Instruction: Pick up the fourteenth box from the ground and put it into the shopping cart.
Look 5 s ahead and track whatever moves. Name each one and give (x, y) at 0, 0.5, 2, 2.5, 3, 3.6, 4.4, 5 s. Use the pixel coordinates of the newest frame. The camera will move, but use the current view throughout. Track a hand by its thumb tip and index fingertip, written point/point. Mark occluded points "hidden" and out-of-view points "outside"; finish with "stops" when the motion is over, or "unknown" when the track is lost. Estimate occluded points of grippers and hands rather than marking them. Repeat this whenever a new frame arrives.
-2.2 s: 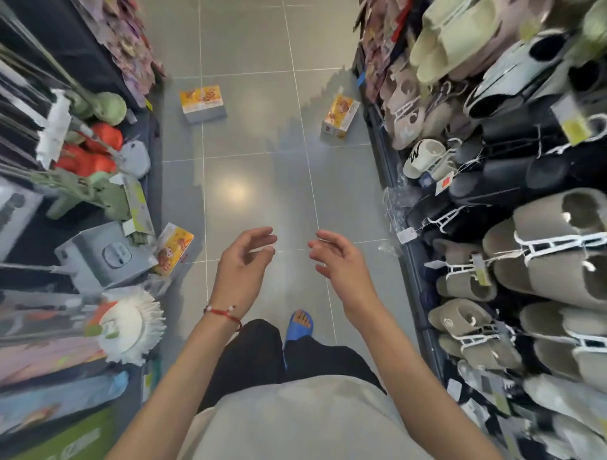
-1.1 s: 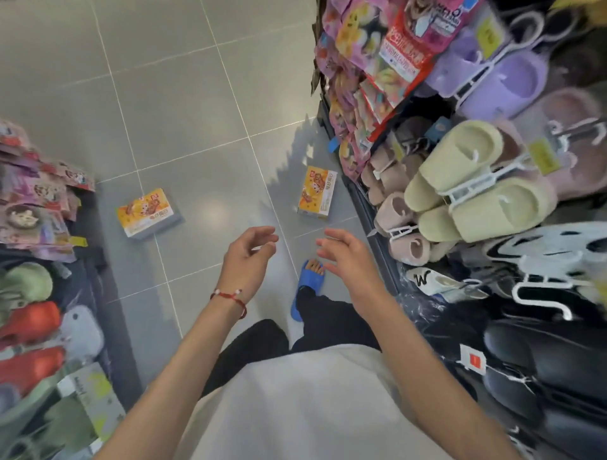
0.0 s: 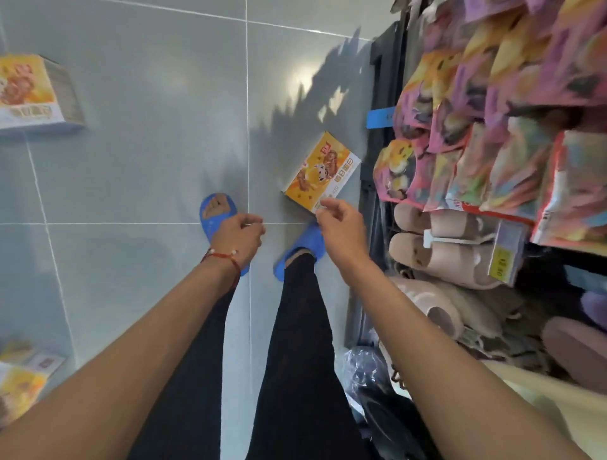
yellow and white snack box: (322, 173) (322, 173) (278, 175) (276, 179) (225, 180) (45, 329) outside outside
left hand: (260, 228)/(263, 221) (282, 201)/(285, 198) (265, 170)/(240, 161) (256, 165)/(241, 159) (168, 167)/(158, 169) outside outside outside
right hand: (323, 210)/(320, 200) (321, 176)/(325, 168) (296, 169)/(316, 163) (299, 160)/(311, 156) (253, 148)/(274, 131) (32, 271)/(105, 181) unknown

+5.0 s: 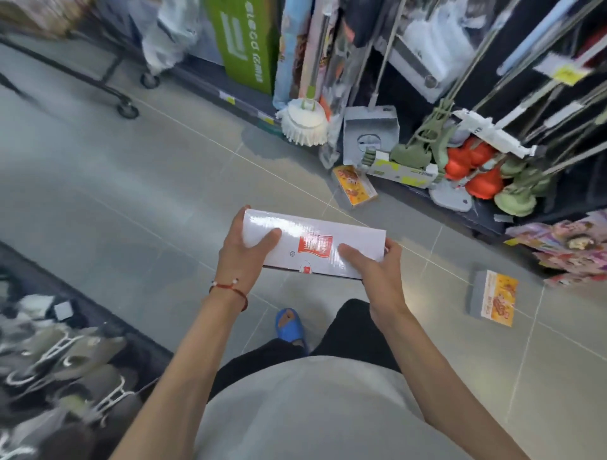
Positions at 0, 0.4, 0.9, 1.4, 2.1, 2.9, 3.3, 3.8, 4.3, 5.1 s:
yellow and white snack box: (314, 245) (238, 176) (155, 86) (38, 8) outside outside outside outside outside outside
left hand: (274, 229)/(250, 207) (192, 164)/(169, 156) (102, 63)/(83, 74) outside outside outside outside outside outside outside
right hand: (341, 247)/(373, 234) (255, 159)/(282, 145) (164, 55)/(188, 46) outside outside outside outside outside outside outside

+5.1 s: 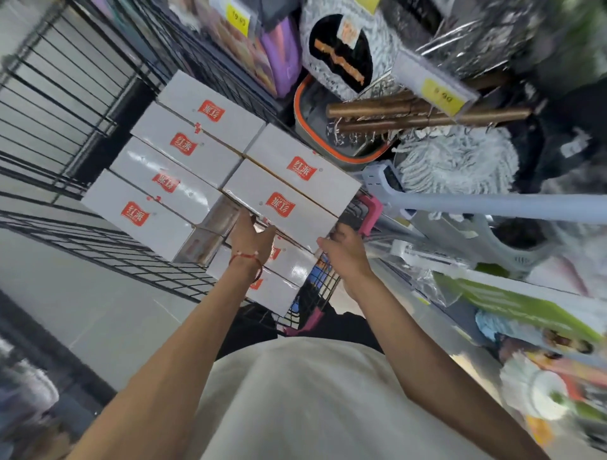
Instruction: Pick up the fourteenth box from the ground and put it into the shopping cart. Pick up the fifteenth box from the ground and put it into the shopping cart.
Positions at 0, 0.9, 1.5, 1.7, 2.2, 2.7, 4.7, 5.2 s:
yellow and white snack box: (539, 430) (539, 430) (539, 430) (539, 430) (539, 430) (539, 430) (532, 414) (539, 433)
left hand: (266, 243)/(264, 246) (346, 401)/(362, 397) outside outside outside outside (527, 404)/(506, 393) (536, 422)/(526, 414)
right hand: (319, 244)/(322, 229) outside/(394, 453) outside outside outside outside (545, 440)/(540, 443) (550, 453)/(542, 453)

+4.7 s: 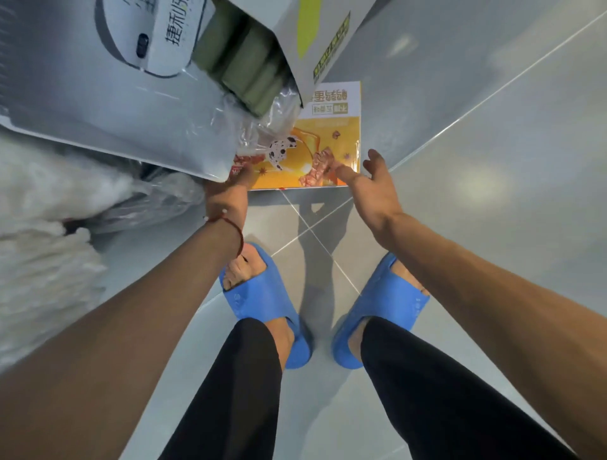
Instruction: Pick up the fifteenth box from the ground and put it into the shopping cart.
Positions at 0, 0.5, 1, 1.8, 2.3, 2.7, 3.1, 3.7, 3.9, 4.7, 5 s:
yellow and white snack box: (299, 140) (310, 174) (342, 240) outside hidden hidden hidden hidden hidden hidden hidden
left hand: (247, 165)/(237, 190) (258, 190)/(248, 198) (287, 182)/(271, 224) (158, 384)/(221, 400) unknown
right hand: (334, 162)/(367, 150) (351, 181)/(361, 188) (392, 201)/(408, 230) outside/(573, 399) unknown

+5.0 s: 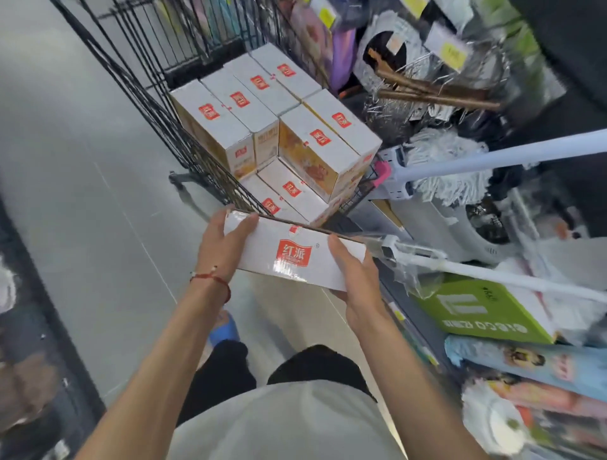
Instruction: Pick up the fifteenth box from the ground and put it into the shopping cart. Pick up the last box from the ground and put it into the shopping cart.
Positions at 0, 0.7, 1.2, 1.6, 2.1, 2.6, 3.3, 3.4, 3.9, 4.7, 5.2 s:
yellow and white snack box: (294, 252) (294, 168) (301, 149) (299, 158) (295, 159) (294, 161) (292, 159) (292, 159) (292, 159) hidden hidden
left hand: (254, 212)/(242, 206) (278, 130)/(269, 125) (297, 120)/(274, 119) (292, 131)/(284, 129) (277, 134)/(281, 119) (259, 140)/(265, 120) (261, 143)/(272, 125) (265, 151)/(279, 138) (290, 273)/(310, 271) outside outside
right hand: (330, 238)/(336, 238) (322, 166)/(334, 178) (306, 165)/(333, 170) (304, 169)/(327, 177) (303, 168)/(325, 183) (303, 169)/(320, 181) (307, 188)/(316, 195) (308, 198)/(315, 195) (292, 362)/(307, 361) outside outside

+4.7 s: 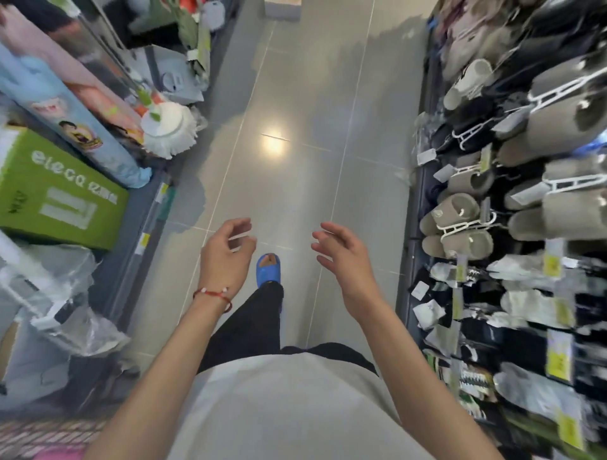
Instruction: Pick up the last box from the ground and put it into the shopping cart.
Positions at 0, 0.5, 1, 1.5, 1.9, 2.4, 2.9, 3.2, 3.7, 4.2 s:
left hand: (250, 238)/(251, 221) (249, 73)/(254, 58) outside outside outside outside outside outside outside outside
right hand: (322, 238)/(320, 226) (311, 68)/(313, 61) outside outside outside outside outside outside outside outside

